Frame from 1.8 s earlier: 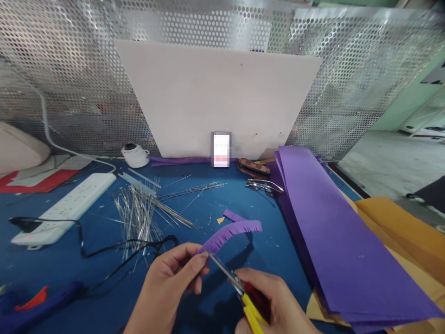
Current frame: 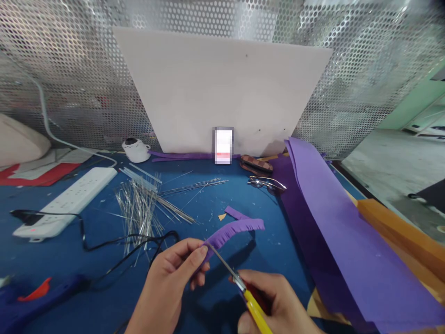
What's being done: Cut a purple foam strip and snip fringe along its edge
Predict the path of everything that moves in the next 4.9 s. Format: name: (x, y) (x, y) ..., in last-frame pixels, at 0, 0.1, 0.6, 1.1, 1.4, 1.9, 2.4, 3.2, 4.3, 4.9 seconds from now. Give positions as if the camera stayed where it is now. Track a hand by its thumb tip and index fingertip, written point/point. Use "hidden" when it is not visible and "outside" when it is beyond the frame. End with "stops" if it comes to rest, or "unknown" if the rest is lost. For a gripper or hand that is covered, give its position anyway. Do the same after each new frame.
right hand: outside/(246, 318) outside/(242, 318) outside/(241, 316) (228, 333)/(233, 298) outside/(237, 300) (232, 327)/(248, 306) (228, 329)/(237, 312) (240, 325)/(230, 288) (229, 326)/(238, 305) (233, 319)/(239, 306)

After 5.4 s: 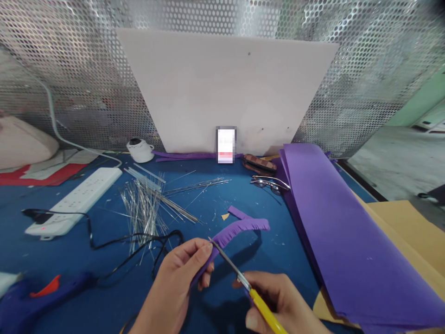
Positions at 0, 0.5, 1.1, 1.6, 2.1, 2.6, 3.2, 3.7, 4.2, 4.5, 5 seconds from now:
right hand: (239, 327)/(246, 318) outside/(244, 304) (233, 333)/(237, 292) (242, 319)/(247, 302) (237, 319)/(245, 304) (232, 328)/(246, 310) (237, 333)/(239, 309) (245, 320)/(233, 291) (245, 318)/(234, 291) (237, 328)/(239, 301) (238, 328)/(246, 303)

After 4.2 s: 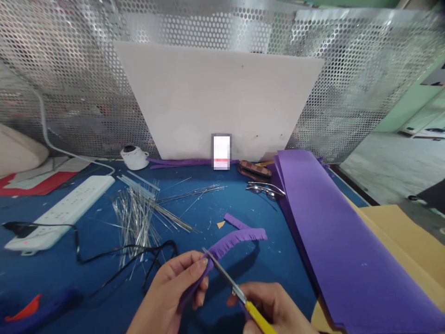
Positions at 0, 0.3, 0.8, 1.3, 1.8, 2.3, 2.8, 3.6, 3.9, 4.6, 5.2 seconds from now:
left hand: (213, 259)/(209, 273) (214, 259)/(211, 268) (215, 258)/(210, 268) (215, 259)/(212, 265) (214, 259)/(211, 266) (210, 256)/(208, 264) (215, 259)/(212, 267) (214, 259)/(211, 266) (211, 254)/(211, 266) (214, 257)/(213, 269) (214, 258)/(211, 270)
right hand: outside/(230, 306) outside/(235, 317) outside/(241, 319) outside/(236, 317) outside/(233, 316) outside/(241, 319) outside/(236, 313) outside/(242, 319) outside/(236, 316) outside/(239, 322) outside/(241, 323)

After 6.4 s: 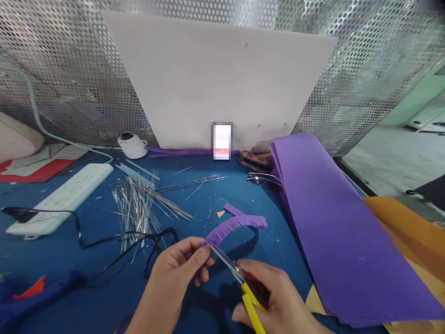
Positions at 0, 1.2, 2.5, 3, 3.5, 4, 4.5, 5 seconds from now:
right hand: (238, 311)/(237, 291) (231, 313)/(234, 287) (237, 311)/(232, 279) (236, 311)/(234, 285) (229, 314)/(236, 290) (231, 314)/(240, 298) (231, 325)/(240, 306) (232, 324)/(236, 306)

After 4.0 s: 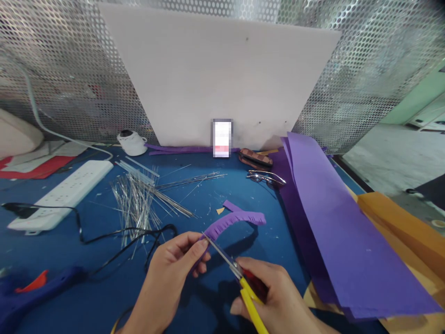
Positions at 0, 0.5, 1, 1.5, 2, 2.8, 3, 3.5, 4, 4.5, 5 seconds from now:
left hand: (211, 239)/(210, 247) (212, 241)/(211, 251) (213, 241)/(210, 252) (212, 238)/(209, 254) (214, 239)/(209, 254) (214, 240)/(209, 255) (214, 239)/(209, 256) (214, 238)/(209, 257) (214, 239)/(209, 257) (214, 239)/(209, 255) (214, 240)/(212, 248)
right hand: (229, 309)/(238, 293) (229, 318)/(239, 300) (231, 318)/(234, 301) (231, 315)/(229, 293) (229, 316)/(229, 292) (228, 311)/(231, 292) (228, 314)/(230, 292) (227, 312)/(228, 291) (228, 315)/(228, 291) (227, 313)/(228, 291) (227, 312)/(231, 289)

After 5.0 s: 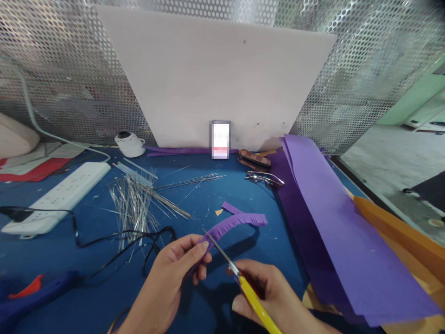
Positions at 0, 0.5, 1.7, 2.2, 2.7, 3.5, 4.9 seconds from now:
right hand: (226, 316)/(230, 291) (224, 312)/(229, 288) (231, 311)/(232, 285) (228, 306)/(236, 290) (231, 303)/(241, 296) (225, 314)/(231, 293) (229, 305)/(237, 290)

